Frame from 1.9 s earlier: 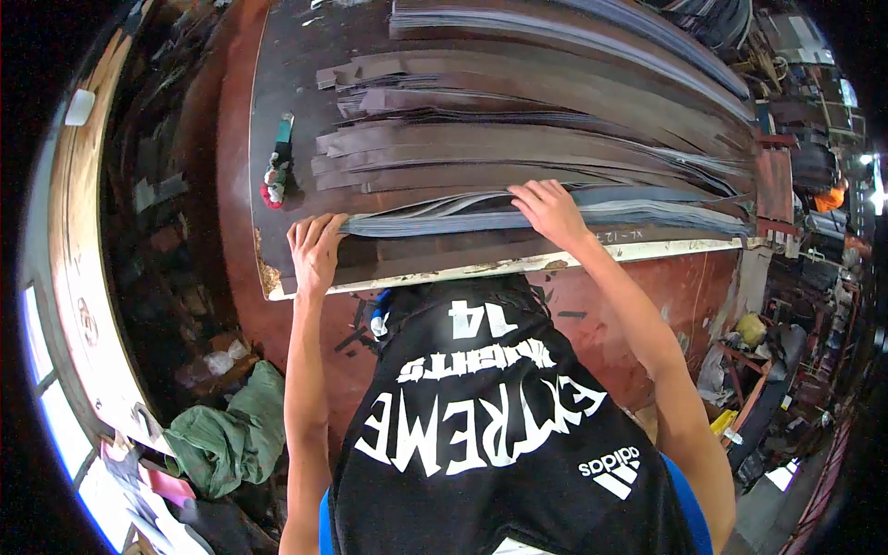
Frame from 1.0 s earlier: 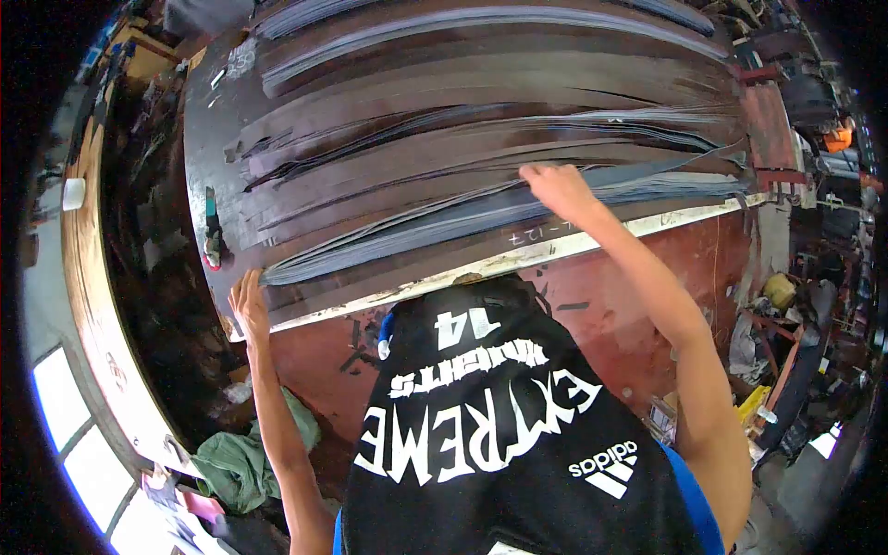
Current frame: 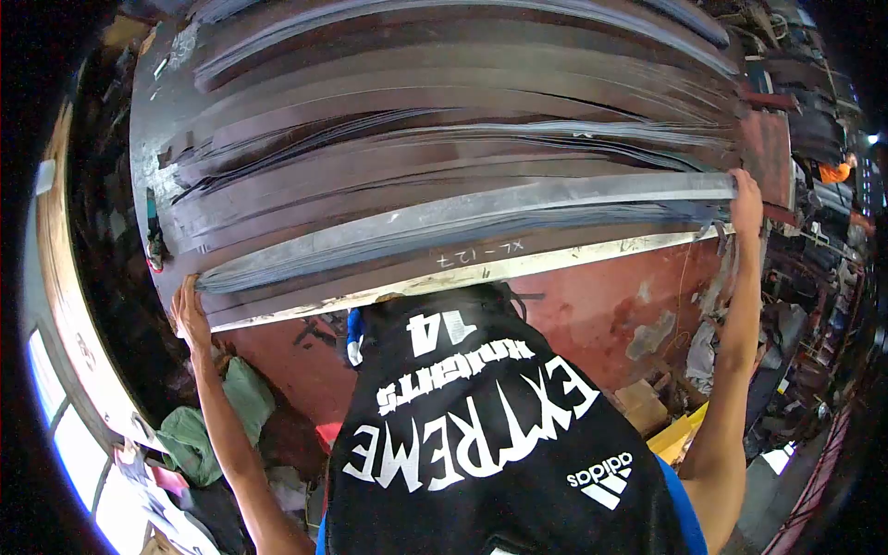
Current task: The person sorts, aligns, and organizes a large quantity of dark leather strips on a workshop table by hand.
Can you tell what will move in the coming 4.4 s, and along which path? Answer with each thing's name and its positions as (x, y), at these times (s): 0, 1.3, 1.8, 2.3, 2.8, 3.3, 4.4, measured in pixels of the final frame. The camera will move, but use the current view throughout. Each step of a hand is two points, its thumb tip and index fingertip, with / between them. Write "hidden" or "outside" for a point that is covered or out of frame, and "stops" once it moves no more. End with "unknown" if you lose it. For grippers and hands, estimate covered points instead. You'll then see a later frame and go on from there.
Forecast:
bundle of grey-edged dark leather strips: (451, 229) (359, 236) (306, 262) (264, 276) (260, 273) (270, 267) (370, 240)
left hand: (195, 292)/(191, 275) (199, 292)/(191, 274) (202, 287)/(193, 273) (198, 300)/(173, 285) (194, 295)/(168, 275) (197, 287)/(186, 274) (251, 284)/(240, 269)
right hand: (741, 198)/(733, 170) (355, 254)/(338, 223) (244, 297)/(226, 262) (214, 284)/(203, 263) (213, 286)/(202, 264) (215, 286)/(205, 267) (300, 265)/(291, 250)

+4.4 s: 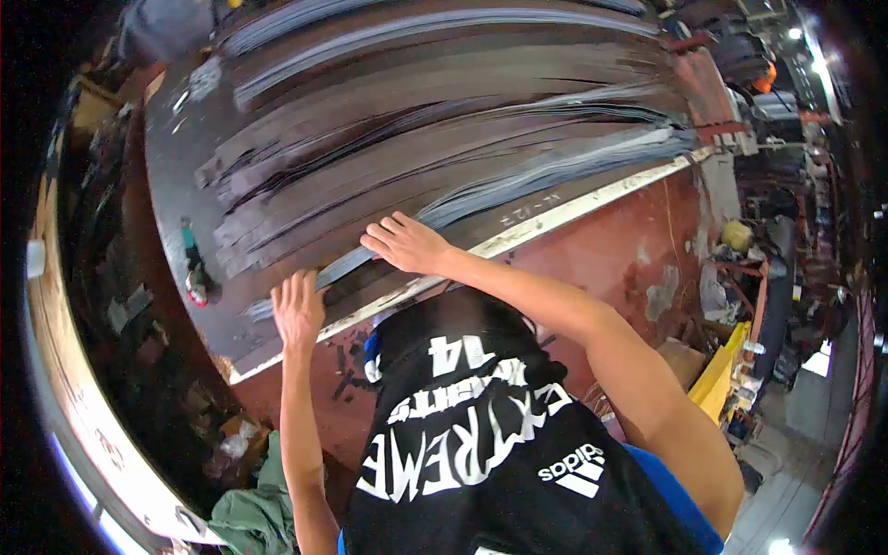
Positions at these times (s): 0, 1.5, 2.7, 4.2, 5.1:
bundle of grey-edged dark leather strips: (444, 211) (551, 197) (513, 204) (502, 224) (528, 189)
brown leather strip with pale grey underside: hidden hidden hidden (534, 144) (531, 162)
left hand: (322, 288)/(311, 271) (299, 311)/(287, 295) (310, 301)/(296, 288) (304, 307)/(289, 292) (313, 297)/(299, 283)
right hand: (379, 251)/(368, 238) (645, 173)/(638, 155) (575, 194)/(572, 170) (693, 66)/(682, 53) (577, 181)/(574, 158)

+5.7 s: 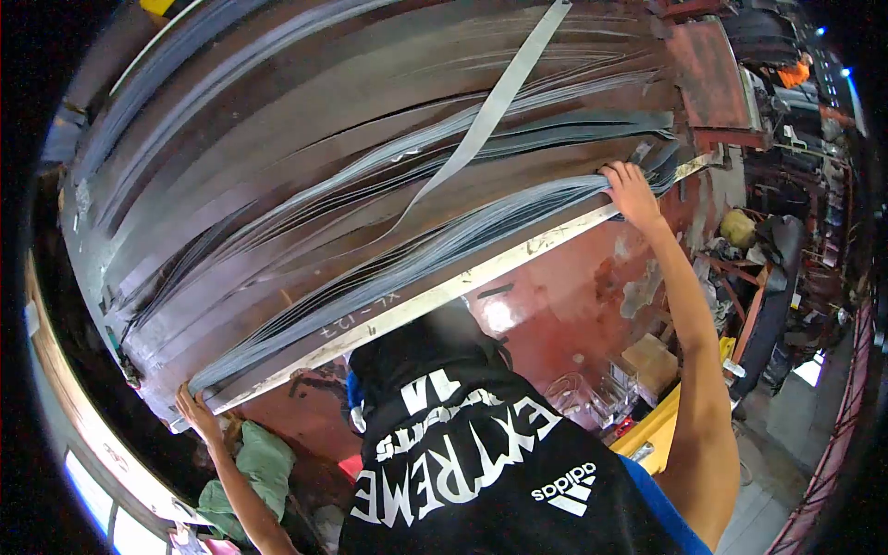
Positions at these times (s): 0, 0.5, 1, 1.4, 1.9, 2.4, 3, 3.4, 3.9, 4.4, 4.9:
bundle of grey-edged dark leather strips: (402, 266) (420, 260) (440, 244) (395, 268) (336, 313) (294, 324) (303, 311) (332, 306) (317, 297) (324, 303) (339, 298)
right hand: (604, 191)/(602, 168) (653, 173)/(652, 159) (667, 170)/(662, 148) (531, 246)/(524, 206) (366, 334)/(335, 286) (389, 285)/(371, 267) (564, 197)/(552, 177) (591, 191)/(586, 172) (575, 185)/(577, 175) (582, 183)/(589, 178) (620, 154)/(628, 155)

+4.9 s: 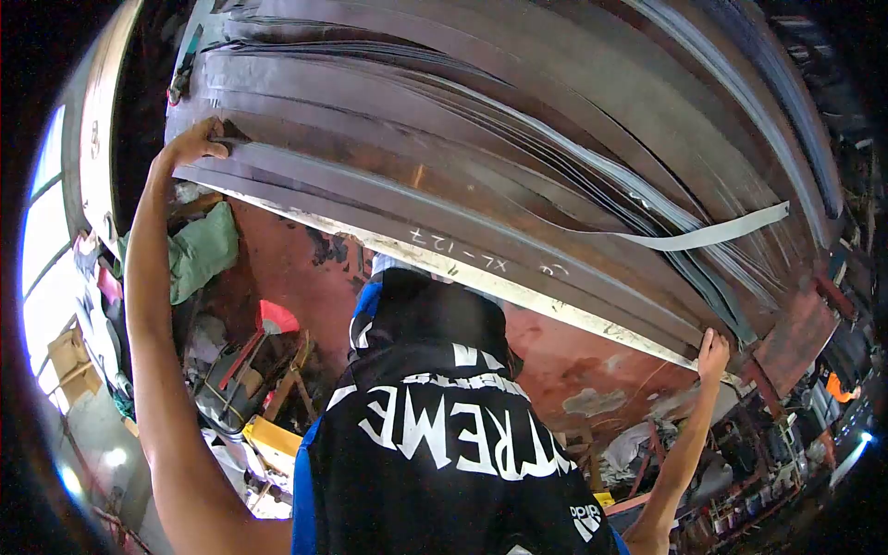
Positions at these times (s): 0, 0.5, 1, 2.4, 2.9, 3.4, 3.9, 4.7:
bundle of grey-edged dark leather strips: (451, 218) (451, 220) (375, 203) (267, 190) (200, 244) (196, 220) stops
left hand: (221, 158)/(217, 139) (223, 153)/(221, 134) (247, 174)/(256, 133) (208, 151)/(217, 125) (144, 196)/(142, 188) (287, 289)/(291, 287) (254, 256)/(260, 251) (264, 274)/(267, 269)
right hand: (709, 330)/(710, 334) (670, 338)/(686, 322) (624, 312)/(635, 291) (424, 229)/(426, 197) (207, 165)/(199, 139) (196, 145)/(198, 124) stops

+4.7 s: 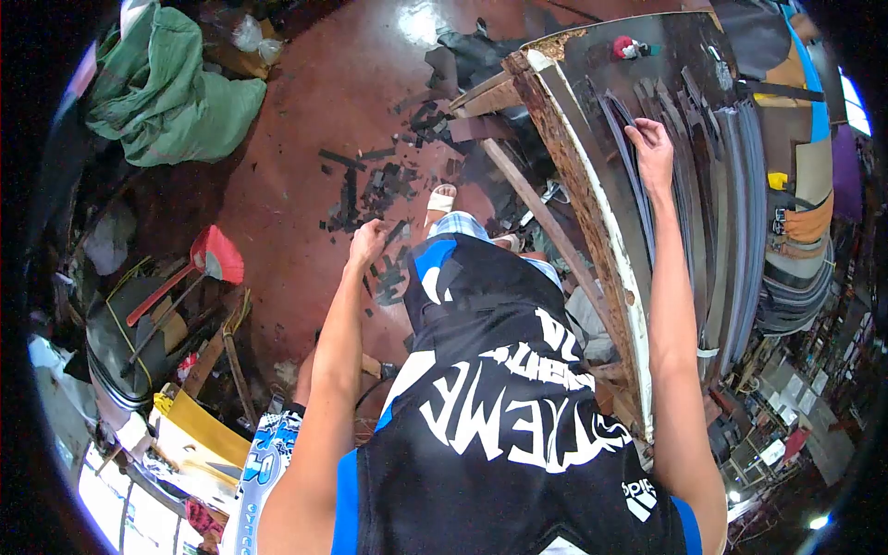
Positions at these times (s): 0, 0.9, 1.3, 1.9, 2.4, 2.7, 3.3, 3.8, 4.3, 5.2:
left hand: (383, 231)/(382, 224) (385, 228)/(385, 221) (387, 230)/(387, 224) (389, 230)/(388, 222) (393, 232)/(394, 227) (391, 232)/(391, 225) (392, 230)/(392, 223) (393, 228)/(394, 221) (392, 228)/(391, 220) (393, 215)/(394, 209)

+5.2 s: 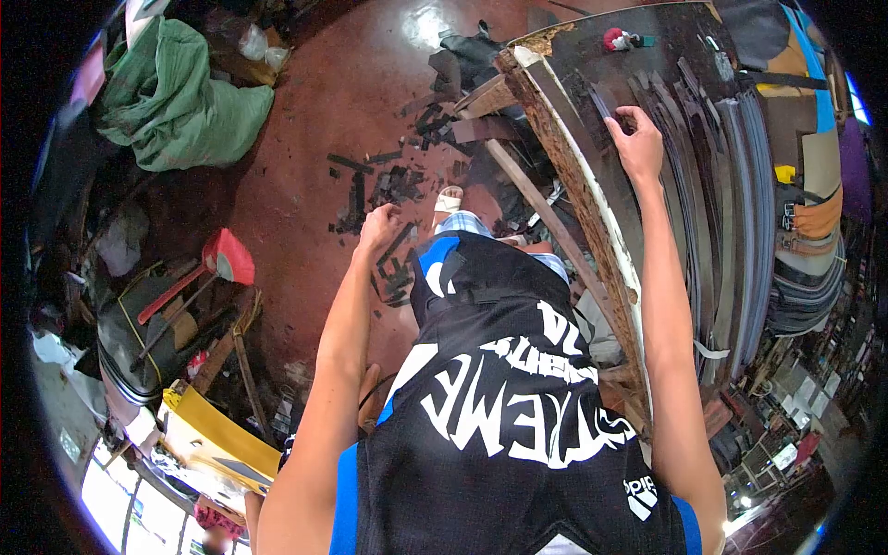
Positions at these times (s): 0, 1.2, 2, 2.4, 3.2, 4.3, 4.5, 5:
bundle of grey-edged dark leather strips: (638, 222) (638, 222) (638, 222) (638, 222) (672, 300) (649, 322) (646, 322) (680, 310)
flat dark brown leather strip: hidden (645, 288) (684, 328) (660, 305) (652, 295) hidden hidden hidden
left hand: (394, 215)/(395, 210) (538, 66)/(531, 54) (583, 43)/(566, 29) (604, 86)/(594, 70) (579, 91)/(569, 80) (649, 251)/(664, 246) (648, 249)/(664, 245) (666, 252)/(680, 237)
right hand: (608, 118)/(620, 112) (588, 188)/(608, 176) (680, 447)/(688, 437) (674, 437)/(682, 432) (661, 425)/(682, 415) (668, 390)/(679, 383) stops

